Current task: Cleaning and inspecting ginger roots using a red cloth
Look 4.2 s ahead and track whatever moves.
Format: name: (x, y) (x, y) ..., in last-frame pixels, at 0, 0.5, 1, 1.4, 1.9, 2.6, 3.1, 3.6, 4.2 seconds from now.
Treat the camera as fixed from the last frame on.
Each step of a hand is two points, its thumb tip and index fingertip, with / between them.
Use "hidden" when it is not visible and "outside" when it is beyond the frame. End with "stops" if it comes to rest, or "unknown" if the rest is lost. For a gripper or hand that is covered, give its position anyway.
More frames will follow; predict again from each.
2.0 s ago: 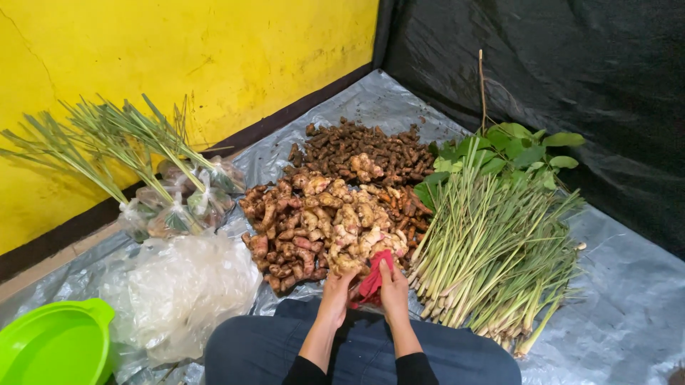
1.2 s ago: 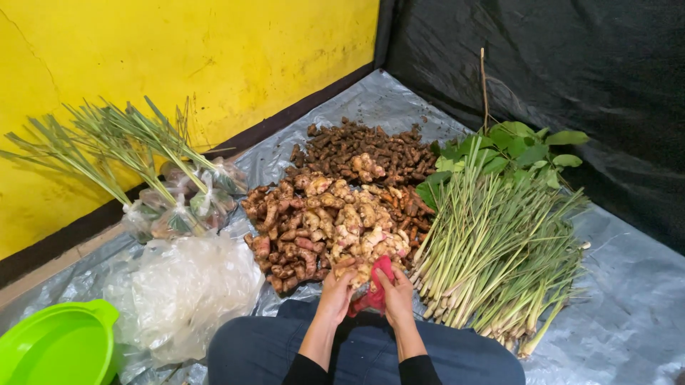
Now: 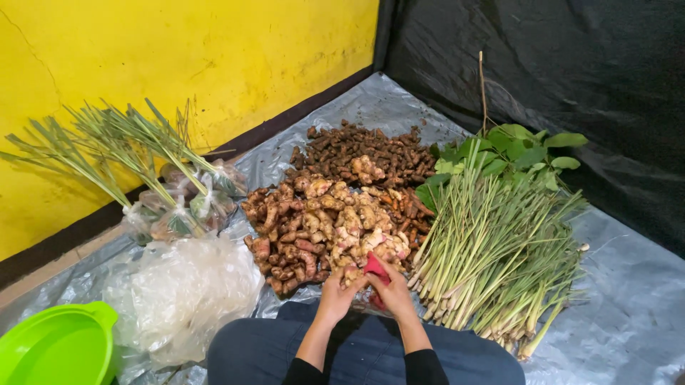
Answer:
red cloth: (376, 269) (381, 261) (378, 271) (386, 277) (390, 271) (388, 276) (384, 277) (385, 285) (375, 292)
small ginger root: (354, 275) (358, 279) (354, 276) (355, 275) (371, 281) (363, 281) (361, 284) (348, 277) (357, 285)
left hand: (365, 277)/(362, 272) (369, 282)/(361, 279) (357, 273)/(354, 268) (365, 282)/(360, 272) (371, 292)/(376, 274) (373, 287)/(366, 277) (371, 290)/(362, 275) (354, 284)/(347, 269) (366, 294)/(364, 283)
right hand: (367, 272)/(371, 253) (375, 261)/(380, 254) (377, 267)/(380, 256) (391, 263)/(391, 255) (390, 261)/(389, 258) (392, 265)/(392, 253) (386, 263)/(382, 266) (402, 265)/(386, 264) (377, 274)/(376, 269)

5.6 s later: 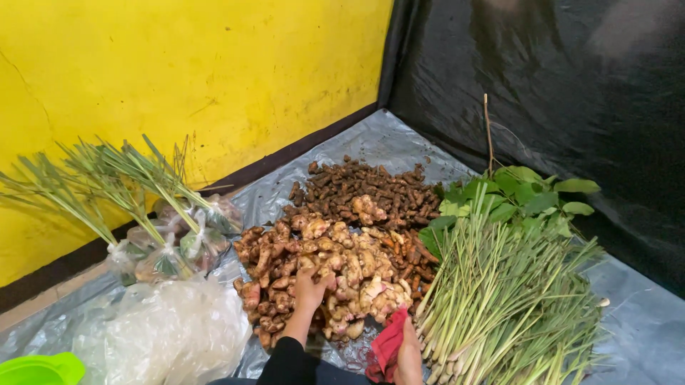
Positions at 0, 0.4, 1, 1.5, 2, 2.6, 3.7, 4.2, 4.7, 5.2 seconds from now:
red cloth: (386, 344) (383, 331) (378, 295) (378, 293) (381, 295) (403, 289) (385, 315) (382, 320) (363, 333) (366, 345)
large pale ginger root: hidden hidden hidden (376, 240) (374, 230) (374, 227) (351, 315) (348, 320) (351, 316) (357, 322)
left hand: (332, 273)/(316, 267) (348, 255)/(347, 253) (368, 233)/(350, 214) (357, 217)/(362, 221) (374, 219)/(359, 213) (365, 226)/(348, 221) (345, 314)/(345, 308) (330, 309)/(338, 307) (339, 307)/(330, 301) (350, 313)/(351, 309)
right hand: (409, 319)/(397, 310) (398, 305)/(399, 301) (379, 285)/(381, 276) (379, 282)/(381, 276) (382, 284)/(382, 277) (411, 285)/(413, 274) (388, 310)/(382, 313) (386, 316)/(402, 298) (351, 330)/(360, 320) (375, 321)/(368, 324)

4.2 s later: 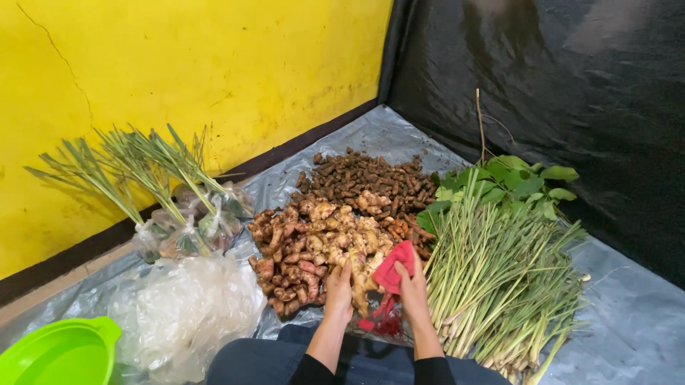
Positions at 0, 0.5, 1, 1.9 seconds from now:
red cloth: (393, 267) (378, 276) (380, 288) (388, 277)
large pale ginger root: (363, 274) (365, 270) (370, 276) (379, 282)
left hand: (347, 262)/(354, 263) (356, 259)/(346, 259) (365, 265)/(365, 265) (371, 268)/(369, 260)
right hand: (397, 262)/(409, 251) (368, 272)/(375, 266) (387, 267)/(382, 271) (377, 272)/(378, 263)

